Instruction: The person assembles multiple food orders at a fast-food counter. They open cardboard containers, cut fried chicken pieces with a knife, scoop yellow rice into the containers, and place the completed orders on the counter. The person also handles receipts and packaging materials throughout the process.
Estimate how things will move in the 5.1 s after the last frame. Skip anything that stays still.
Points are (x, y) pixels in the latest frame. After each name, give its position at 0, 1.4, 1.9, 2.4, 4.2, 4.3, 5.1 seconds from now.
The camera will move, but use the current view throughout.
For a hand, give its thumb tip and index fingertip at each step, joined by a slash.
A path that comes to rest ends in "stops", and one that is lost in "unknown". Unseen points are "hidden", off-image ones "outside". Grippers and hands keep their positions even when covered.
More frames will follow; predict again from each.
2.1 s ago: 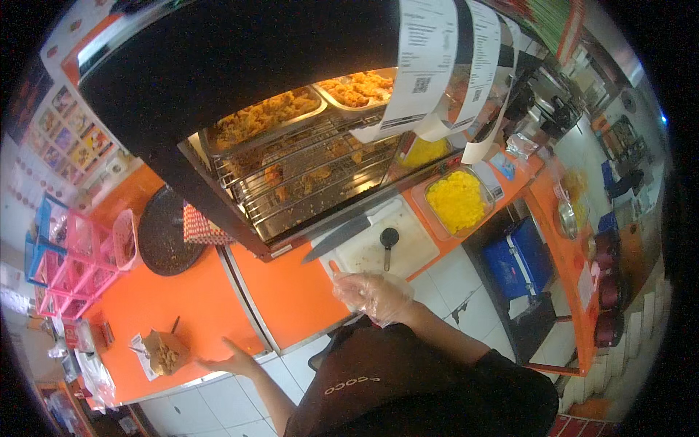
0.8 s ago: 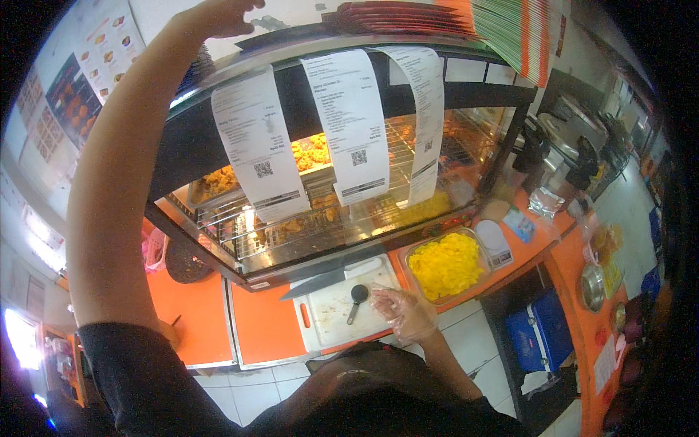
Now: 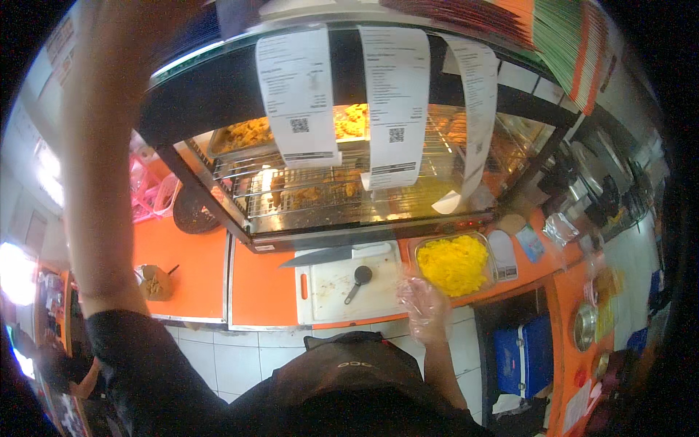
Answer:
blue and orange cardboard food box: (240, 15) (355, 264) (348, 265) (345, 270) (229, 279) stops
blue and orange cardboard food box: hidden hidden hidden hidden (200, 19) (200, 19) (209, 1)
left hand: outside (303, 249)/(288, 212) (298, 272)/(296, 255) (308, 289)/(303, 275) (189, 10)/(189, 14) (189, 7)/(190, 13) outside
right hand: (403, 297)/(406, 278) (402, 264)/(400, 252) (386, 276)/(400, 247) (376, 281)/(385, 278) (389, 293)/(384, 289) stops

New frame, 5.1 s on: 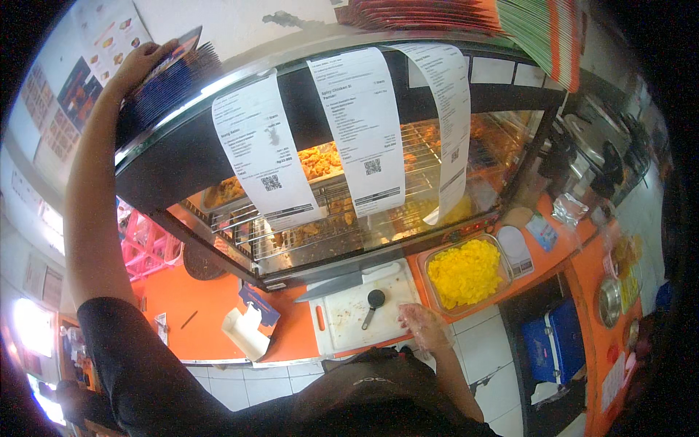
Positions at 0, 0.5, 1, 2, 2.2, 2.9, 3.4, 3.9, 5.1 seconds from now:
blue and orange cardboard food box: (173, 55) (150, 54) (141, 56) (255, 171) (317, 276) (298, 309) (337, 339) (325, 351) (324, 321)
left hand: (171, 47)/(159, 55) (135, 22)/(122, 30) (138, 8)/(136, 21) (162, 104)/(153, 105) (273, 258)/(262, 259) (280, 322)/(282, 301) (331, 340)/(320, 325) (309, 339)/(312, 312) (293, 342)/(290, 329)
right hand: (405, 317)/(401, 312) (401, 316)/(398, 312) (398, 316)/(393, 313) (382, 321)/(378, 308) (346, 337)/(351, 319) (345, 329)/(334, 311) (362, 342)/(342, 338) (350, 353)/(322, 354) (355, 317)/(364, 302)

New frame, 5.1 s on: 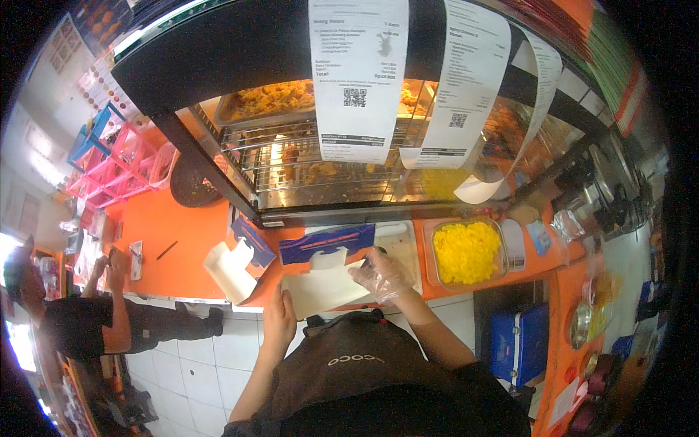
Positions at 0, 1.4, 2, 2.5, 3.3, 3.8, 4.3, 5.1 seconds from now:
blue and orange cardboard food box: (239, 260) (184, 253) stops
blue and orange cardboard food box: (325, 271) (245, 257) (228, 246) stops
large rice cooker lid: hidden hidden hidden (626, 211) (628, 183) (623, 168) (618, 155) (624, 161)
left hand: (286, 290)/(283, 274) (211, 263)/(211, 262) (238, 248)/(229, 239) (540, 265)/(551, 251) (642, 185)/(639, 176) unknown
right hand: (356, 272)/(366, 257) (282, 268)/(277, 254) (406, 307)/(404, 302) (516, 332)/(513, 328) (596, 287)/(596, 285) (600, 216)/(591, 203) (583, 182)/(576, 177) (583, 173)/(578, 164)

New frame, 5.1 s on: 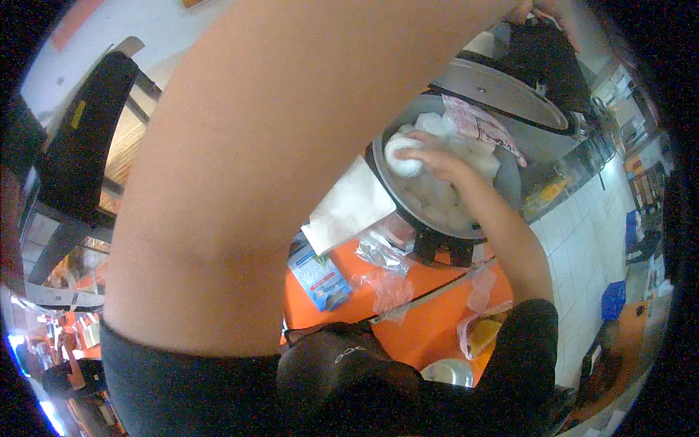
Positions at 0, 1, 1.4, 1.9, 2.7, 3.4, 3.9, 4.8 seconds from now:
wrapped white rice ball: (403, 155) (240, 333) (161, 388) (106, 370) (91, 335) stops
wrapped white rice ball: (431, 129) (257, 359) (144, 362) (108, 330) (101, 330) stops
sliding glass warmer door: (147, 230) (147, 230) hidden hidden hidden (145, 250) (103, 265) (89, 293)
left hand: (584, 70)/(569, 65) (241, 336)/(252, 317) (155, 387)/(161, 381) (105, 369)/(105, 371) (92, 332)/(88, 327) (108, 337)/(102, 333) (132, 351)/(127, 347) (135, 361)/(130, 358)
right hand: (396, 153)/(404, 134) (260, 366)/(266, 337) (141, 357)/(144, 349) (109, 330)/(106, 322) (134, 340)/(137, 337) (176, 248)/(187, 228) (104, 241)/(97, 227) (132, 195)/(120, 175)

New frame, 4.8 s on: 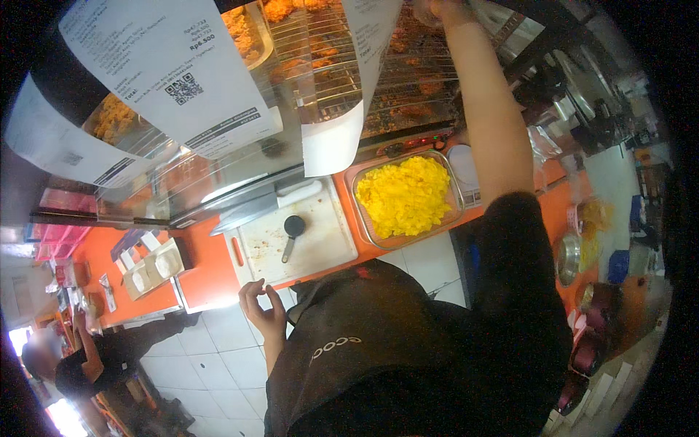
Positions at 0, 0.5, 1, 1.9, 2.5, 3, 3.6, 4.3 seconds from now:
fried chicken piece: hidden (373, 201) (270, 257) (275, 250) (284, 259) (293, 268) (287, 266) (264, 263)
fried chicken piece: hidden (370, 177) (261, 238) (263, 232) (263, 232) (263, 232) (278, 225) (293, 231)
black measuring scoop: (293, 231) (293, 231) (309, 219) (338, 200) (391, 179) stops
left hand: (267, 288)/(263, 282) (284, 278)/(279, 270) (280, 296)/(270, 288) (286, 265)/(262, 247) (287, 271)/(273, 252) (296, 278)/(280, 258) (294, 275)/(282, 262) (291, 254)/(268, 240)
right hand: (413, 18)/outside (386, 191)/(385, 157) (270, 238)/(261, 219) (348, 208)/(335, 189) (302, 243)/(287, 225) (306, 244)/(292, 234) (291, 212)/(290, 211) (314, 199)/(296, 184)

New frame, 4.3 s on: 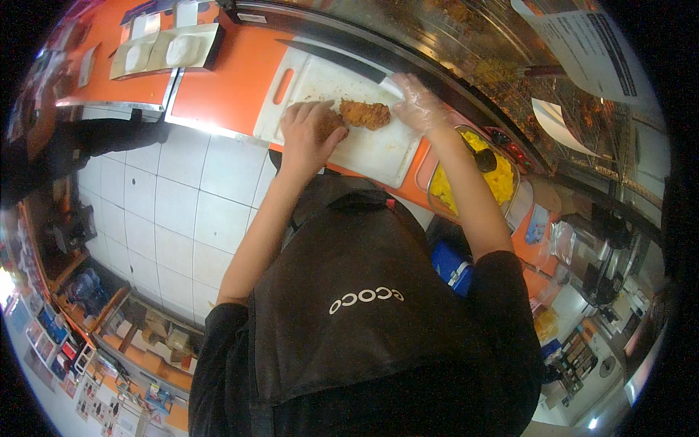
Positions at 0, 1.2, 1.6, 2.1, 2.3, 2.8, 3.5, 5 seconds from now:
fried chicken piece: (322, 122) hidden (336, 130) stops
fried chicken piece: (365, 114) (362, 111) (370, 115) (375, 115) (381, 122) stops
white-handled kitchen knife: (360, 68) (389, 112) (380, 119) (381, 120) (384, 121) (379, 126) (378, 112) (337, 125)
left hand: (339, 133)/(332, 100) (355, 112)/(340, 96) (373, 138)/(346, 121) (381, 140)/(358, 121) (396, 102)/(388, 87) (417, 120)/(411, 113) (326, 84)/(328, 69) (361, 85)/(366, 64)
right hand: (397, 103)/(393, 76) (406, 165)/(412, 157) (391, 168)/(396, 155) (388, 163)/(394, 157) (386, 161)/(393, 159) (383, 165)/(390, 163) (383, 156)/(390, 150) (355, 155)/(358, 149)

